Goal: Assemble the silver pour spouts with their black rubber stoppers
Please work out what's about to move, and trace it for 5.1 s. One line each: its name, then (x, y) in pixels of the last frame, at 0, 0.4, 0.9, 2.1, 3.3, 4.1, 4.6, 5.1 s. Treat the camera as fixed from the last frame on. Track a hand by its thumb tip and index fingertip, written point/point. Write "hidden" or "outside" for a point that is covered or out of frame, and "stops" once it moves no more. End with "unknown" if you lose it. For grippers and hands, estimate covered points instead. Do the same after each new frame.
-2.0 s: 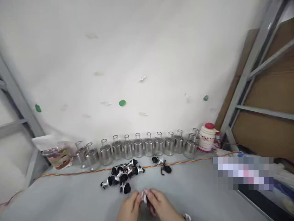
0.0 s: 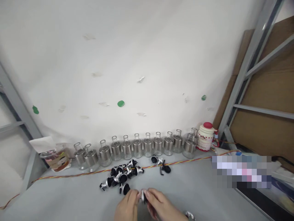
silver pour spout: (142, 196) (144, 198) (142, 200) (145, 199) (144, 198) (142, 195) (144, 197) (145, 188)
black rubber stopper: (145, 198) (148, 199) (145, 201) (150, 200) (148, 198) (146, 192) (158, 171) (159, 172)
left hand: (137, 196)/(140, 199) (139, 197)/(141, 199) (141, 189)/(141, 209) (140, 198)/(140, 202) (139, 197)/(140, 204) (140, 192)/(140, 207) (141, 194)/(140, 208) (137, 192)/(137, 176)
right hand: (146, 189)/(148, 203) (146, 184)/(147, 207) (146, 193)/(148, 204) (147, 185)/(147, 200) (147, 185)/(146, 202) (146, 186)/(148, 197) (160, 175)/(158, 170) (159, 174)/(155, 172)

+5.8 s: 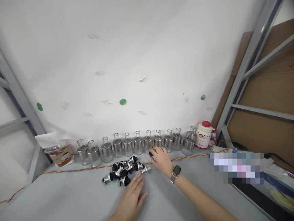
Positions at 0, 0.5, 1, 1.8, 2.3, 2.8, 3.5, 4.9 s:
silver pour spout: (146, 169) (144, 167) (156, 158) (155, 155) stops
silver pour spout: (147, 168) (138, 177) (136, 178) (146, 187) (147, 186) (149, 193) (148, 187) (160, 164)
black rubber stopper: (151, 154) (137, 184) (136, 184) hidden hidden (144, 196) (144, 194) hidden
left hand: (146, 194)/(148, 180) (142, 184)/(143, 185) (142, 183)/(143, 184) (149, 191)/(149, 200) (147, 189)/(145, 201) (151, 201)/(148, 196) (147, 196)/(148, 196) (157, 164)/(155, 154)
right hand: (152, 157)/(149, 153) (144, 172)/(141, 166) (153, 156)/(150, 157) (146, 180)/(146, 188) (148, 182)/(146, 187) (146, 178)/(151, 188) (145, 182)/(147, 184) (161, 159)/(158, 165)

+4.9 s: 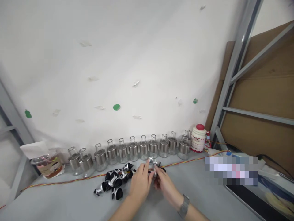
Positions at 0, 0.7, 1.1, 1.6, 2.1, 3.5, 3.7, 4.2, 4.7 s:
silver pour spout: (155, 171) (153, 177) (154, 173) (152, 169) (153, 172) (151, 172) (153, 170) (153, 171) (162, 155)
black rubber stopper: hidden hidden (159, 178) (153, 174) hidden hidden hidden (150, 171) (135, 163)
left hand: (152, 171)/(150, 161) (150, 173)/(150, 176) (145, 168)/(150, 178) (146, 168)/(147, 166) (152, 173)/(154, 175) (148, 166)/(152, 173) (148, 164)/(152, 173) (148, 166)/(149, 174) (136, 159)/(141, 169)
right hand: (155, 166)/(153, 172) (154, 171)/(152, 169) (156, 167)/(151, 165) (154, 168)/(154, 167) (156, 168)/(156, 170) (153, 168)/(156, 178) (154, 167)/(157, 176) (155, 166)/(159, 177) (165, 158)/(165, 164)

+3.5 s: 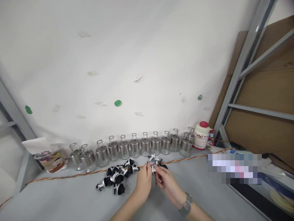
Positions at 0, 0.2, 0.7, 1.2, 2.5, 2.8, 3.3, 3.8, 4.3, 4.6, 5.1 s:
silver pour spout: (153, 169) (155, 167) (155, 168) (165, 152) (161, 158) stops
black rubber stopper: hidden hidden (152, 168) (137, 160) (143, 162) stops
silver pour spout: (117, 188) (117, 188) (117, 188) hidden hidden (130, 184) (137, 194) (134, 197) (140, 202) (140, 200) (141, 198)
black rubber stopper: (121, 189) (121, 189) (121, 189) hidden (122, 193) (125, 188) (134, 203) (132, 205) (134, 208) (136, 208) (137, 205)
left hand: (150, 163)/(154, 170) (150, 161)/(154, 170) (150, 163)/(151, 171) (138, 155)/(143, 165) (125, 191)/(122, 185) (129, 185)/(130, 182) (138, 203)/(138, 182) (135, 205)/(137, 187) (142, 216)/(143, 200) (140, 214)/(143, 195) (145, 209)/(143, 196)
right hand: (155, 165)/(158, 175) (157, 164)/(159, 173) (158, 163)/(161, 174) (167, 155)/(167, 161) unknown

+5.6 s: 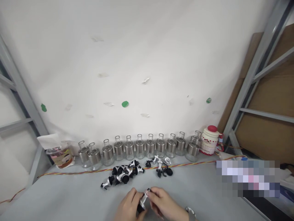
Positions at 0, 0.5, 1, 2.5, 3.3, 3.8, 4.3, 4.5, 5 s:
silver pour spout: (143, 201) (138, 193) (140, 191) (157, 184) (157, 185) (169, 163) (164, 169) (159, 179) (157, 176)
black rubber stopper: (140, 208) (135, 201) (136, 198) (161, 187) (161, 187) (174, 169) (168, 173) (163, 181) hidden
left hand: (141, 209)/(145, 199) (140, 201)/(141, 193) (142, 197)/(140, 185) (154, 177)/(155, 179) (153, 177)/(156, 184) (161, 168)/(161, 167) (158, 161)/(159, 168) (157, 168)/(158, 176) (157, 175)/(155, 178)
right hand: (146, 190)/(150, 201) (157, 172)/(159, 183) (163, 170)/(160, 163) (153, 190)/(151, 183) (157, 186)/(157, 187) (165, 165)/(165, 164) (160, 173)/(159, 165) (154, 184)/(152, 173) (158, 169)/(162, 186)

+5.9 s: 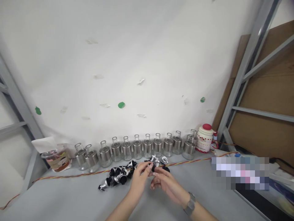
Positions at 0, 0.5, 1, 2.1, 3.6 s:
silver pour spout: (152, 167) (155, 178) (152, 187) (154, 183) (161, 160)
black rubber stopper: hidden hidden (156, 181) (152, 181) (144, 171)
left hand: (151, 165)/(153, 164) (155, 173)/(156, 170) (155, 175)/(153, 188) (151, 168)/(150, 181) (126, 174)/(125, 171)
right hand: (155, 174)/(152, 171) (151, 182)/(151, 189) (149, 192)/(148, 203) (151, 189)/(156, 201) (172, 163)/(170, 156)

